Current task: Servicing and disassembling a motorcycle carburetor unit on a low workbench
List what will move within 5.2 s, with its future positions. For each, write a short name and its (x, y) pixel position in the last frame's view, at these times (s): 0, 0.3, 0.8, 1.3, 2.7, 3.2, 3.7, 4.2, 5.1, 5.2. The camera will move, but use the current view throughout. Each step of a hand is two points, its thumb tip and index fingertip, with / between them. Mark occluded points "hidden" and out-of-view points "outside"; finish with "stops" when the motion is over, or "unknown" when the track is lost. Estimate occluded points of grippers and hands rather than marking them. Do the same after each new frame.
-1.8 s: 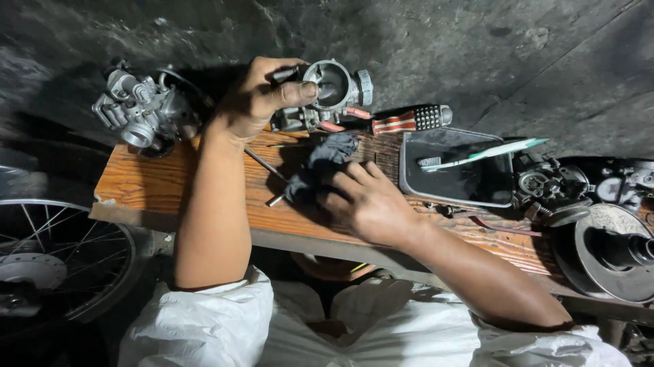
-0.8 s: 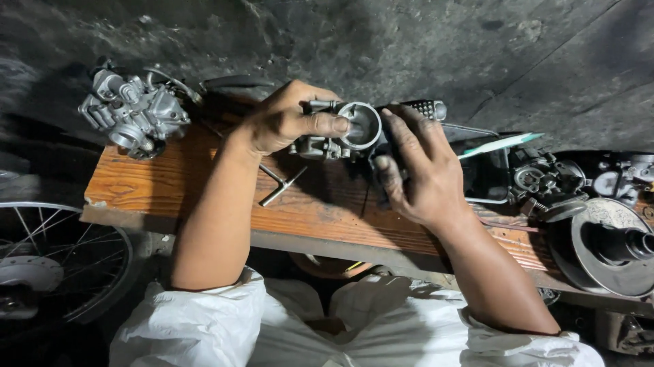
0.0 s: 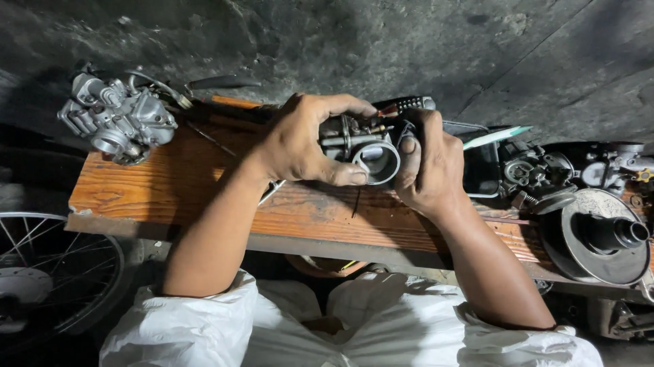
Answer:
silver carburetor with ribbed round cap: (356, 146) (363, 150) (350, 118) (347, 117) (352, 137) (350, 129) (356, 114) (355, 114) (338, 100) (323, 110)
dark grey rag: (407, 138) (409, 129) (422, 147) (409, 157) (426, 147) (419, 141) (414, 150) (398, 163) (341, 168) (341, 168)
left hand: (370, 178)/(379, 115) (364, 190)/(377, 115) (357, 141)/(359, 86) (333, 139)/(353, 91) (335, 180)/(364, 98) (335, 175)/(358, 88) (347, 157)/(361, 78) (343, 143)/(368, 86) (337, 148)/(323, 47) (323, 156)/(310, 62)
right hand: (411, 146)/(402, 118) (410, 127)/(408, 117) (460, 114)/(450, 102) (441, 136)/(437, 113) (451, 127)/(468, 119) (403, 149)/(421, 116) (409, 131)/(421, 124) (415, 154)/(418, 134) (380, 159)/(386, 106) (376, 158)/(388, 100)

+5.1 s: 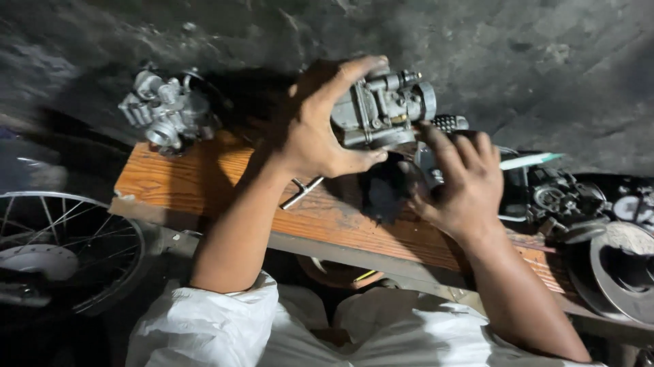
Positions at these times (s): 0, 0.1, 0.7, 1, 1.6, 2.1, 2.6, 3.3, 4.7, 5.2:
silver carburetor with ribbed round cap: (380, 112) (365, 120) (127, 219) (68, 224) (83, 211) (320, 252) stops
left hand: (376, 157)/(378, 63) (362, 163)/(365, 75) (186, 244)/(172, 179) (151, 231)/(137, 173) (140, 211)/(146, 164) (149, 243)/(112, 204) (195, 218)/(162, 189) (246, 189)/(233, 185) (330, 189)/(334, 191) (344, 211)/(344, 200)
right hand: (414, 171)/(426, 121) (411, 170)/(430, 116) (249, 230)/(235, 173) (205, 214)/(197, 173) (184, 201)/(185, 169) (225, 215)/(217, 168) (246, 222)/(236, 178) (286, 173)/(283, 163) (323, 168)/(321, 160) (368, 220)/(373, 227)

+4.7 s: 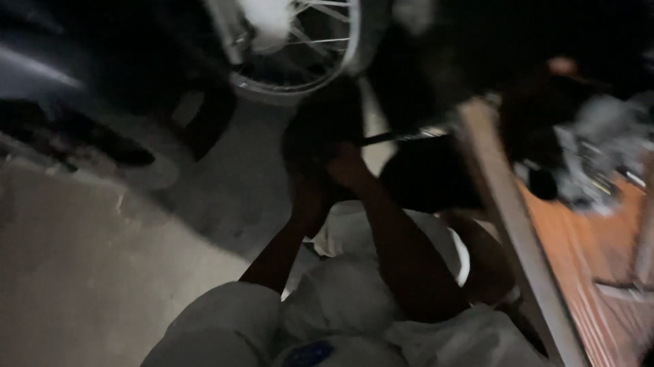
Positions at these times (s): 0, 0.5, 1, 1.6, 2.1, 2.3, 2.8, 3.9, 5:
blue striped cloth: hidden (351, 186) (380, 151) (320, 166) (294, 171) stops
left hand: (330, 173)/(334, 176) (344, 191)/(344, 182) (371, 164)/(383, 155) (353, 180)/(359, 167) (365, 195)/(365, 186) (368, 192)/(366, 181) (365, 190)/(362, 183) (369, 192)/(372, 180) (536, 222)/(590, 182)
right hand: (322, 160)/(320, 153) (365, 194)/(369, 200) (398, 199)/(398, 176) (382, 223)/(385, 194) (386, 217)/(397, 182) (386, 213)/(399, 180) (394, 213)/(405, 184) (410, 214)/(410, 201) (542, 233)/(599, 231)

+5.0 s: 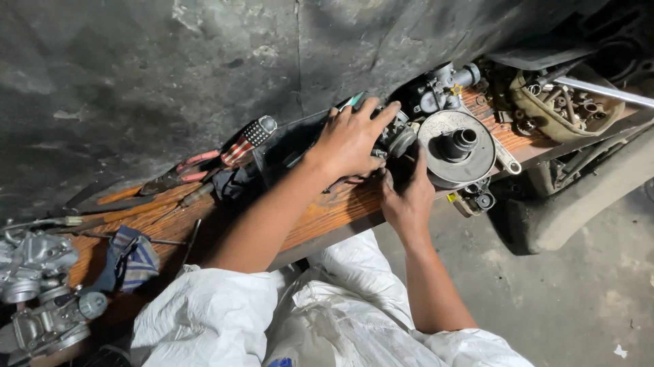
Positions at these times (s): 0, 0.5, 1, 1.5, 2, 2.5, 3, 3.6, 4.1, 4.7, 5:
grey carburetor with flat round cover: (394, 135) (392, 134) (400, 131) (276, 171) (208, 226) (213, 223) (213, 215) (227, 226) (224, 225) (227, 219) (226, 219)
left hand: (379, 162)/(394, 103) (373, 155)/(390, 110) (382, 154)/(400, 103) (293, 216)/(252, 146) (235, 261)/(187, 218) (233, 252)/(184, 218) (237, 240)/(195, 204) (249, 247)/(201, 213) (247, 239)/(204, 222) (255, 235)/(211, 221) (252, 234)/(209, 221)
right hand: (384, 172)/(423, 143) (380, 171)/(417, 138) (388, 167)/(431, 139) (331, 193)/(348, 157) (275, 223)/(261, 188) (268, 211)/(253, 185) (282, 212)/(272, 196) (321, 185)/(316, 172) (306, 188)/(302, 179) (255, 150)/(262, 120) (249, 151)/(262, 125)

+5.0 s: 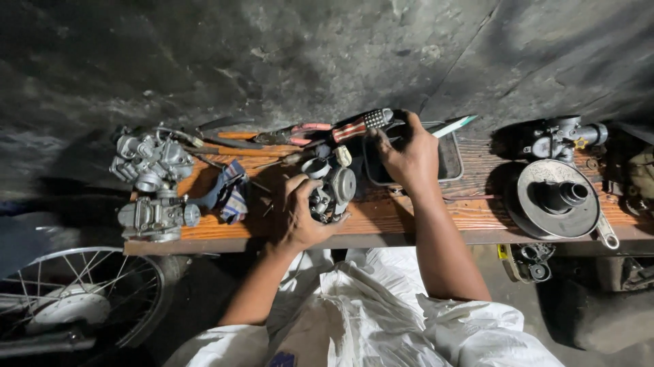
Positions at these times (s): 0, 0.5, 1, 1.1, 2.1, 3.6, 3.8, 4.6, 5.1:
screwdriver with American flag handle: (360, 126) (363, 132) (426, 117) (427, 121) (415, 144) (411, 152) (413, 159) (414, 148) (410, 136)
left hand: (345, 209)/(320, 182) (350, 210)/(323, 173) (355, 207)/(331, 175) (356, 208)/(332, 175) (355, 207)/(333, 175) (350, 204)/(327, 170) (350, 203)/(323, 168) (354, 200)/(332, 159) (344, 181)/(336, 152)
right hand: (376, 135)/(396, 116) (373, 141)/(390, 123) (455, 110)/(476, 99) (460, 115)/(478, 100) (435, 139)/(457, 117) (454, 127)/(460, 128) (468, 147)/(454, 136) (465, 139)/(457, 134) (439, 103)/(428, 115)

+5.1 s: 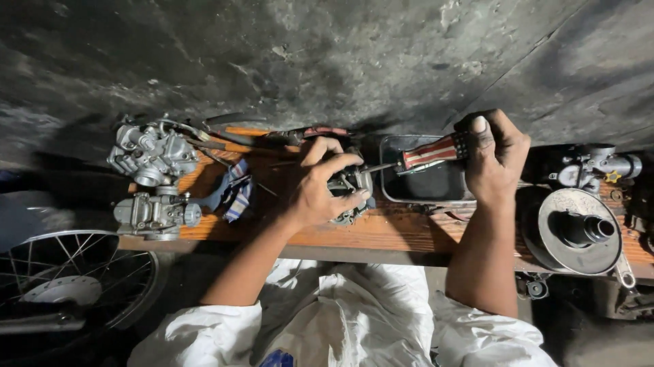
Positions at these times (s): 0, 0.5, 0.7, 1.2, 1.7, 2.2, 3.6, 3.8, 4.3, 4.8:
right hand: (479, 119)/(463, 130) (459, 143)/(454, 136) (455, 148)/(461, 131) (462, 149)/(463, 134) (456, 138)/(457, 133) (465, 147)/(465, 130) (468, 135)/(455, 129) (461, 140)/(456, 129) stops

